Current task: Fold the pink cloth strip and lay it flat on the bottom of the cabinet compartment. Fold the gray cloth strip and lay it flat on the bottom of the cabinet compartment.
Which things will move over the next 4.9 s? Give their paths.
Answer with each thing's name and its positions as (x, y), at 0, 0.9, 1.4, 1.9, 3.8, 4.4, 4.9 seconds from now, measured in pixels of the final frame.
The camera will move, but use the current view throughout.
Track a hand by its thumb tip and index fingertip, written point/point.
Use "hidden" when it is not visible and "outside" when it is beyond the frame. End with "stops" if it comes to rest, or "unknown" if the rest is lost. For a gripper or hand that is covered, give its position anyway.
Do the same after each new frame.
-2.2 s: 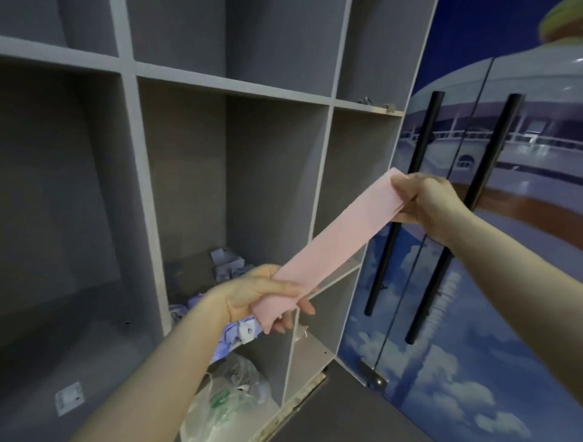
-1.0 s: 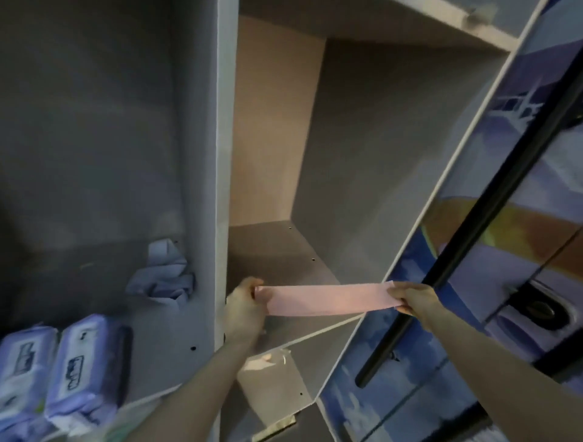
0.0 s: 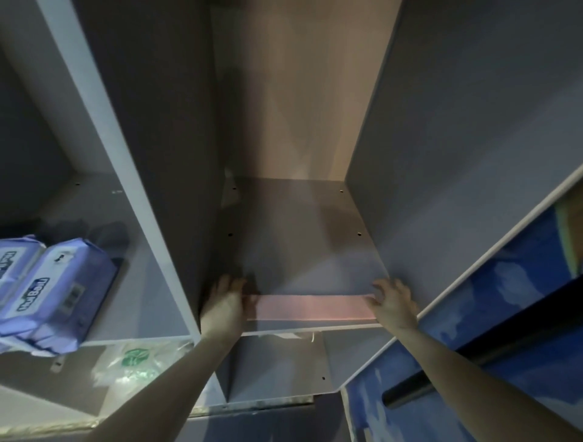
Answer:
pink cloth strip: (312, 308) (332, 308) stops
gray-blue cloth strip: (161, 224) (161, 224) (161, 224) (164, 222) outside outside outside
gray-blue cloth strip: (186, 193) (186, 193) (186, 193) (186, 193) (186, 193) (164, 213) (132, 157)
left hand: (252, 297)/(245, 278) (200, 325)/(196, 291) outside outside outside outside outside
right hand: (365, 300)/(371, 285) (235, 356)/(232, 313) (106, 259)/(122, 236) (153, 231)/(172, 228) (123, 201)/(133, 188) (157, 190)/(152, 188) (115, 113)/(112, 112)

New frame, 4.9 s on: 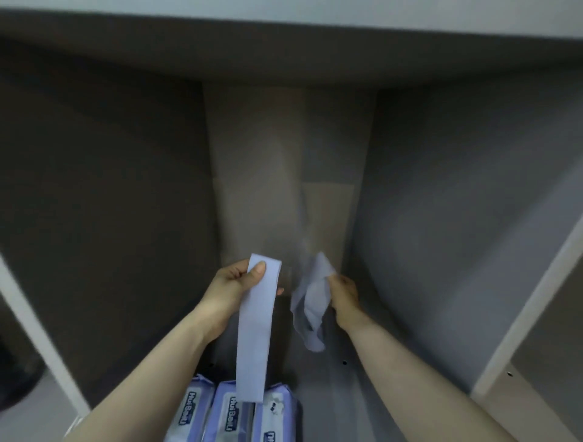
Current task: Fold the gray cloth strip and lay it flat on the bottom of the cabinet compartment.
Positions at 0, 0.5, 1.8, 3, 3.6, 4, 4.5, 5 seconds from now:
gray-blue cloth strip: (256, 328) (266, 340) (260, 349) (265, 370) (272, 381) (358, 343) (543, 419) outside
gray-blue cloth strip: (312, 301) (308, 287) (309, 333) (291, 362) (305, 377) hidden hidden hidden
left hand: (266, 265)/(277, 270) (269, 281)/(279, 286) (259, 261)/(277, 264) (278, 261)/(279, 273) (287, 264)/(281, 281) (356, 439)/(369, 420) outside (492, 411)/(482, 395)
right hand: (327, 278)/(323, 277) (324, 217)/(302, 227) (306, 259)/(299, 255) (297, 256)/(278, 254) (275, 274)/(281, 274) (396, 208)/(398, 217) outside outside

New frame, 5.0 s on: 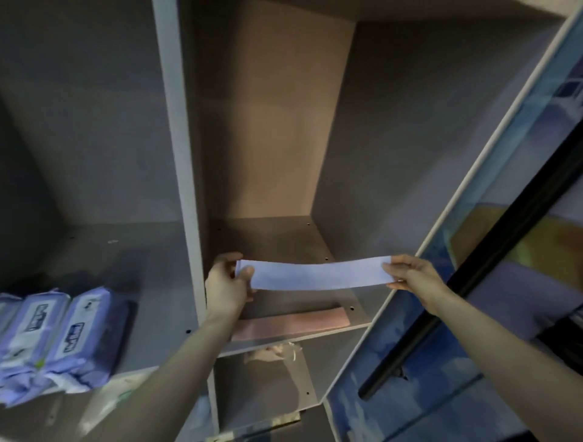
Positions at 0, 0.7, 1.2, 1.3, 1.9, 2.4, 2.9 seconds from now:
gray-blue cloth strip: (314, 276) (291, 298) (290, 301) (290, 301) stops
left hand: (247, 267)/(243, 258) (239, 295)/(237, 291) (236, 297)/(233, 294) (237, 297)/(233, 293) (207, 273)/(198, 315) outside outside
right hand: (384, 268)/(386, 264) (334, 291)/(336, 288) (334, 294)/(334, 292) (335, 294)/(335, 292) (284, 255)/(282, 283) outside (53, 370)/(75, 325)

